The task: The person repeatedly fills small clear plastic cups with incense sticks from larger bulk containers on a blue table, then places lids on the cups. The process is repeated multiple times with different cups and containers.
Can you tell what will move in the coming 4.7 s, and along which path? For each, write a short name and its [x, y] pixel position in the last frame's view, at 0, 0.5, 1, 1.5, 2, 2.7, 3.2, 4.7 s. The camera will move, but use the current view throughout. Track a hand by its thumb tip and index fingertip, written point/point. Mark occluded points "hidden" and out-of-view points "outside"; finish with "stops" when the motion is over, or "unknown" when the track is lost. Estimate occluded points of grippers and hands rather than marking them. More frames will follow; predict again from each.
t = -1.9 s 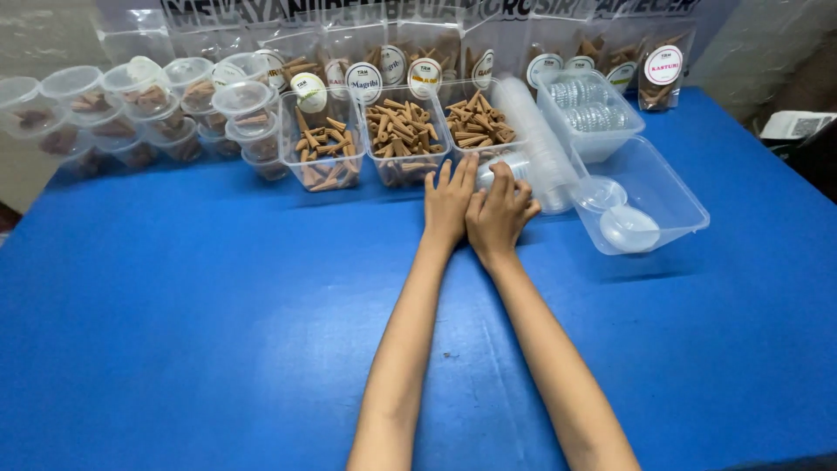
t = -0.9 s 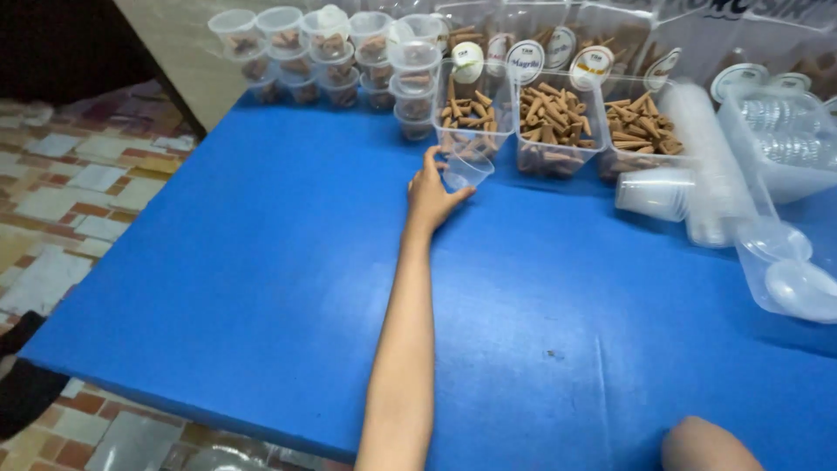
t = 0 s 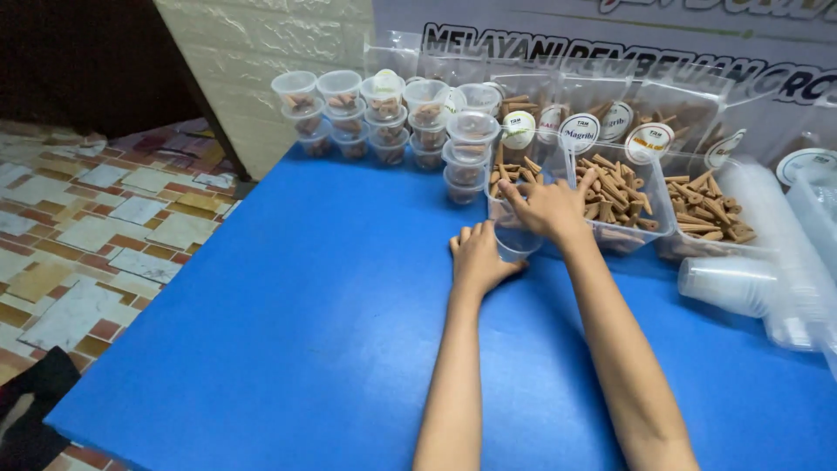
right hand: [502, 180]/[518, 197] [494, 175]/[512, 204] [495, 186]/[504, 200] [487, 182]/[500, 200] [501, 185]/[508, 191] [510, 238]/[502, 234] [505, 240]/[504, 233] [515, 192]/[521, 205]

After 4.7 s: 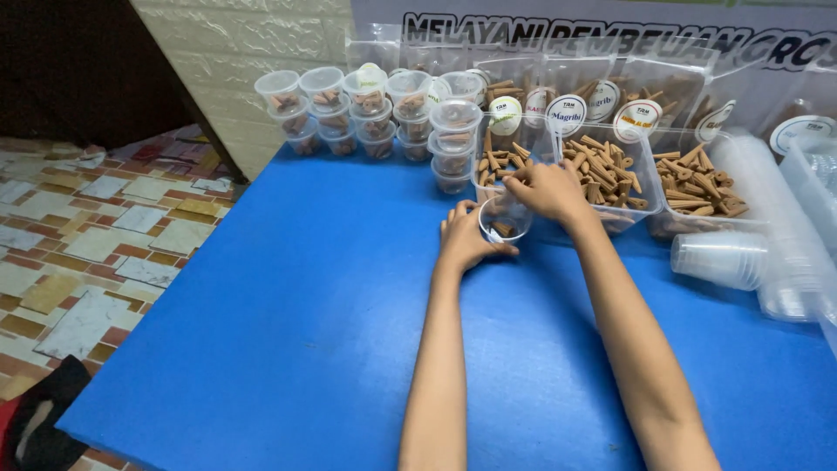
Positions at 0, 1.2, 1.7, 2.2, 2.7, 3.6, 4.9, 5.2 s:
right hand: [505, 182]/[512, 195] [479, 179]/[499, 208] [478, 166]/[502, 199] [464, 170]/[501, 200] [491, 154]/[503, 183] [490, 174]/[504, 195] [469, 177]/[503, 221] [470, 175]/[505, 221]

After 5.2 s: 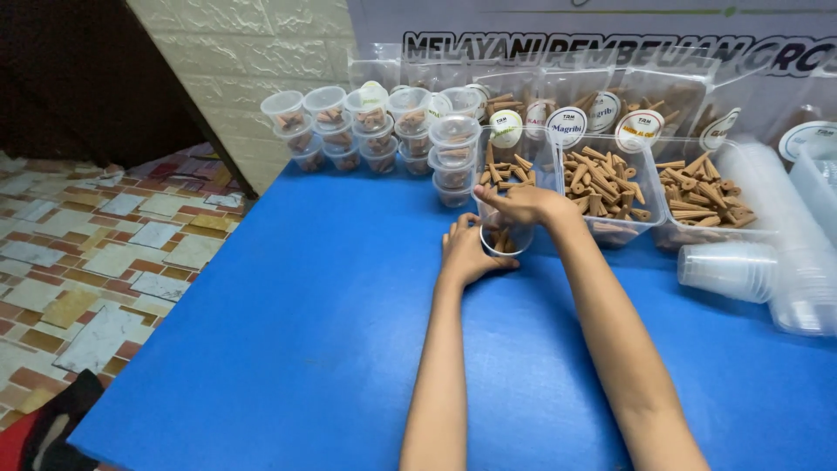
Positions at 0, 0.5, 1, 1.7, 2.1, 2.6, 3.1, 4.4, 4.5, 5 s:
small clear plastic cup: [505, 238] [508, 236] [587, 268] [631, 273] [635, 274] [633, 276] [598, 252] [618, 264] stops
round clear plastic lid: hidden hidden hidden hidden hidden outside [654, 212] [610, 219] [612, 220] [618, 246]
bunch of brown incense cones: [502, 241] [504, 241] [579, 268] [619, 274] [624, 275] [625, 277] [593, 251] [610, 257] stops
left hand: [520, 268]/[497, 231] [523, 267]/[499, 233] [591, 291]/[568, 257] [627, 305]/[593, 268] [631, 306]/[597, 269] [631, 307]/[597, 269] [602, 278]/[565, 253] [599, 220]/[604, 215] [603, 224]/[607, 219] [602, 225]/[598, 224]
right hand: [469, 187]/[506, 231] [502, 175]/[513, 207] [576, 233]/[588, 272] [800, 308]/[810, 263] [798, 328]/[816, 275] outside [660, 224]/[658, 211] [616, 224]/[615, 207] [616, 223]/[615, 215] [623, 218]/[619, 214]

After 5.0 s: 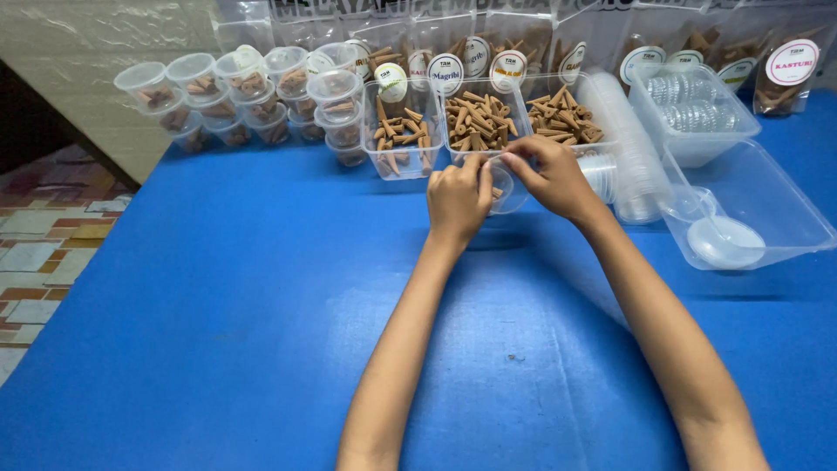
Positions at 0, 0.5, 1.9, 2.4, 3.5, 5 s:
round clear plastic lid: [504, 183] [501, 172] [496, 159] [498, 160] [500, 160] [492, 154]
left hand: [488, 166]/[485, 166] [491, 171]/[486, 170] [489, 165]/[488, 161] [485, 167]/[492, 157] [489, 167]/[495, 147] [474, 156]/[479, 148]
right hand: [503, 156]/[500, 153] [499, 158]/[495, 162] [501, 158]/[498, 172] [500, 160]/[501, 176] [507, 163]/[512, 179] [511, 161]/[503, 167]

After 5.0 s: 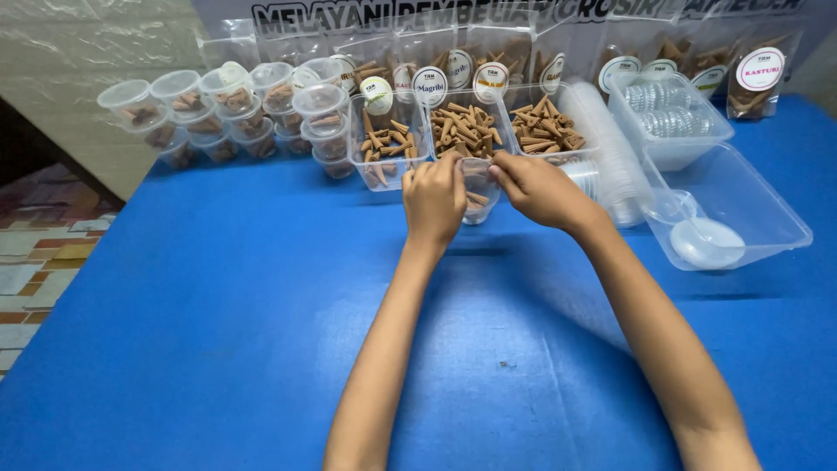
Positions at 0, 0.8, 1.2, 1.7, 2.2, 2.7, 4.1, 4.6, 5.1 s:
round clear plastic lid: [477, 165] [476, 167] [477, 186] [470, 190] [472, 189] [469, 192] stops
bunch of brown incense cones: [477, 201] [477, 201] [477, 201] [469, 212] [470, 216] [467, 217] stops
left hand: [460, 167]/[464, 159] [462, 182]/[467, 165] [465, 204]/[469, 195] [456, 223]/[453, 188] [469, 227]/[461, 182] [474, 230]/[456, 194] [456, 229]/[458, 178] [455, 222]/[452, 180] [453, 225]/[462, 183]
right hand: [496, 171]/[489, 178] [490, 172]/[480, 167] [501, 197]/[485, 186] [481, 204]/[472, 193] [474, 234]/[469, 181] [469, 236]/[469, 184] [464, 228]/[466, 181] [471, 222]/[470, 174] [472, 224]/[470, 168]

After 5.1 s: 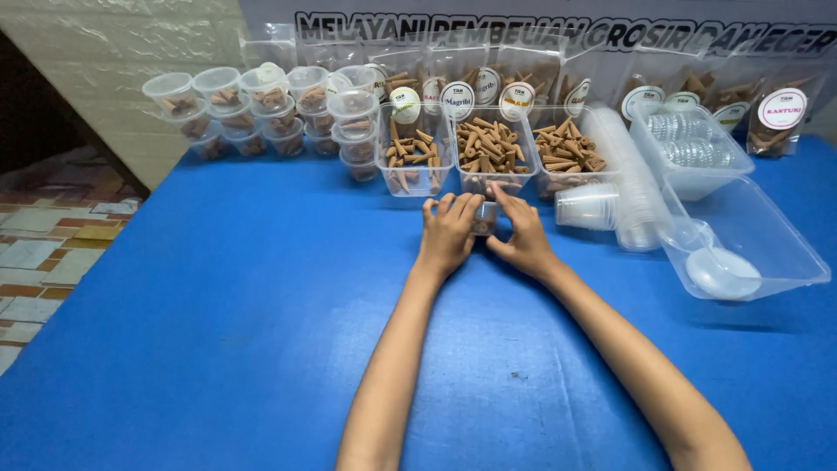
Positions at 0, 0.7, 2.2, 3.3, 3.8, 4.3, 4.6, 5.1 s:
small clear plastic cup: [483, 220] [474, 220] [316, 172] stops
round clear plastic lid: [485, 205] [474, 204] [311, 159] [320, 157] stops
bunch of brown incense cones: [481, 226] [474, 225] [315, 177] [324, 175] stops
left hand: [467, 237]/[480, 195] [474, 236]/[462, 196] [319, 191]/[306, 172] [409, 237]/[415, 223] [471, 237]/[478, 222] [517, 227]/[529, 199] [555, 215]/[574, 188] [539, 220]/[550, 193]
right hand: [488, 236]/[490, 182] [484, 239]/[492, 182] [328, 198]/[324, 165] [415, 246]/[416, 230] [483, 250]/[476, 224] [520, 230]/[544, 194] [534, 217]/[564, 190] [531, 221]/[565, 192]

